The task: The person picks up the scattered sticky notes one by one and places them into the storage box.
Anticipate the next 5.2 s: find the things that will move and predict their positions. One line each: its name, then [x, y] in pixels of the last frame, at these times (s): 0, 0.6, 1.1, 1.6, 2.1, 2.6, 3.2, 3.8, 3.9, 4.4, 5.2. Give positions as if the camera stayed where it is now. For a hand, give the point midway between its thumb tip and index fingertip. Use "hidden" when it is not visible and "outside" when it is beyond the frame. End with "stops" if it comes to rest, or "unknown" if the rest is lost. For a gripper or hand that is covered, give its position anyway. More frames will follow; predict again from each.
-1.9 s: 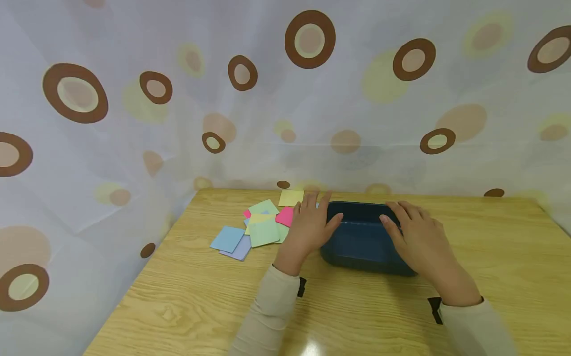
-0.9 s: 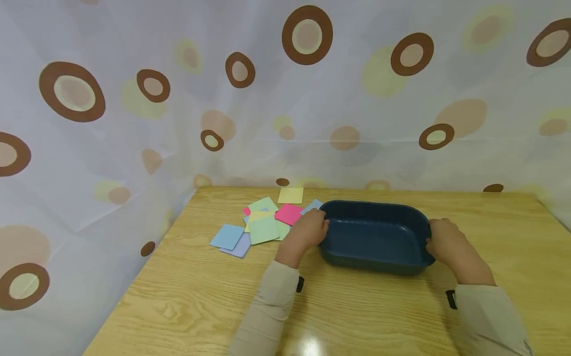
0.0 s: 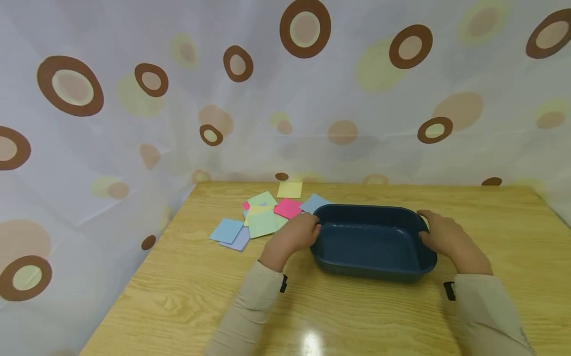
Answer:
light green sticky note pad: [262, 224] [262, 224] [262, 224] [264, 223] [265, 219] [265, 214] [343, 214] [386, 255] [387, 256] stops
left hand: [325, 225] [320, 225] [270, 205] [263, 213] [259, 209] [265, 201] [344, 200] [384, 234] [384, 235] [384, 238] [393, 253]
right hand: [420, 221] [410, 219] [405, 220] stops

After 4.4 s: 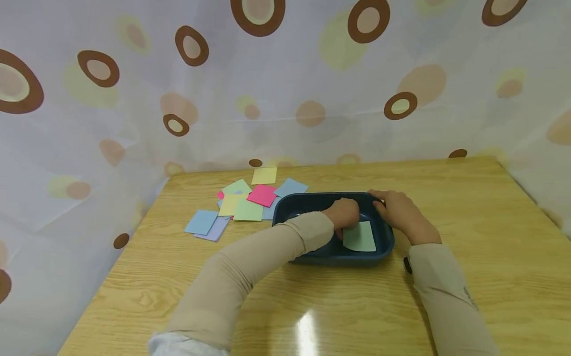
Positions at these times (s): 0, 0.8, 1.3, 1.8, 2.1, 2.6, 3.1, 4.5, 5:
yellow sticky note pad: [264, 176] [264, 176] [264, 176] [264, 176] [264, 176] [264, 176] [268, 176] [271, 161] [318, 183]
left hand: [355, 219] [364, 233] [366, 232] [319, 180] [278, 165] [263, 167] [272, 178] [269, 159] [315, 175]

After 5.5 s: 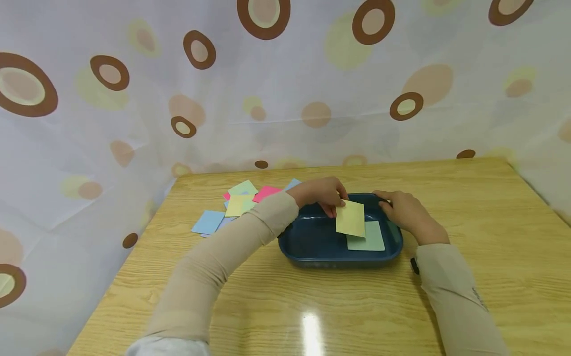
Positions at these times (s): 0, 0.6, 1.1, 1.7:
yellow sticky note pad: [351, 219] [364, 231] stops
left hand: [351, 203] [362, 214] [361, 217] [361, 221]

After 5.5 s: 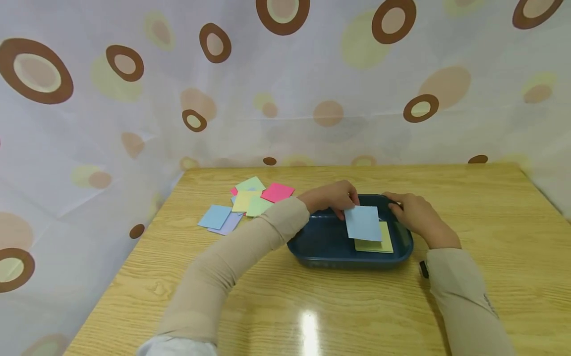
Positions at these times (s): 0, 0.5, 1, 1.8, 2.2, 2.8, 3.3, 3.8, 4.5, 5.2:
light blue sticky note pad: [363, 223] [374, 232] stops
left hand: [360, 205] [371, 212] [368, 213] [377, 232] [376, 232] [374, 233] [325, 181] [287, 187] [290, 197] [291, 194]

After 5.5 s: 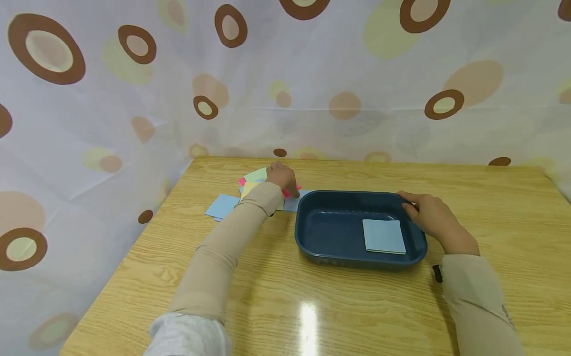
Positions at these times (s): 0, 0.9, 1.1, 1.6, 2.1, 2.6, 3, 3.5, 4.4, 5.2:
bright pink sticky note pad: [289, 188] [304, 173] [328, 176] [381, 220] [389, 232] [391, 235] [391, 235] [386, 234] stops
left hand: [299, 187] [308, 180] [331, 183] [380, 223] [389, 233] [393, 234] [394, 235] [394, 225] [280, 193] [282, 199]

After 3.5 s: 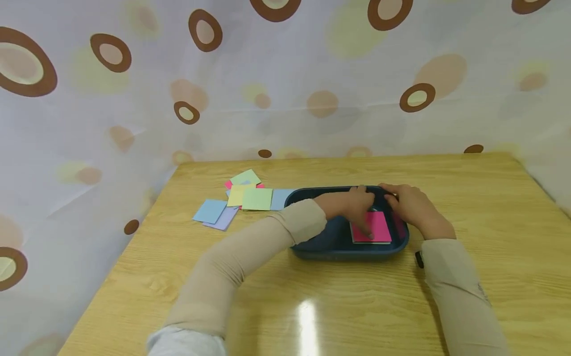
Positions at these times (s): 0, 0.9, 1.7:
left hand: [376, 217] [266, 193] [268, 199]

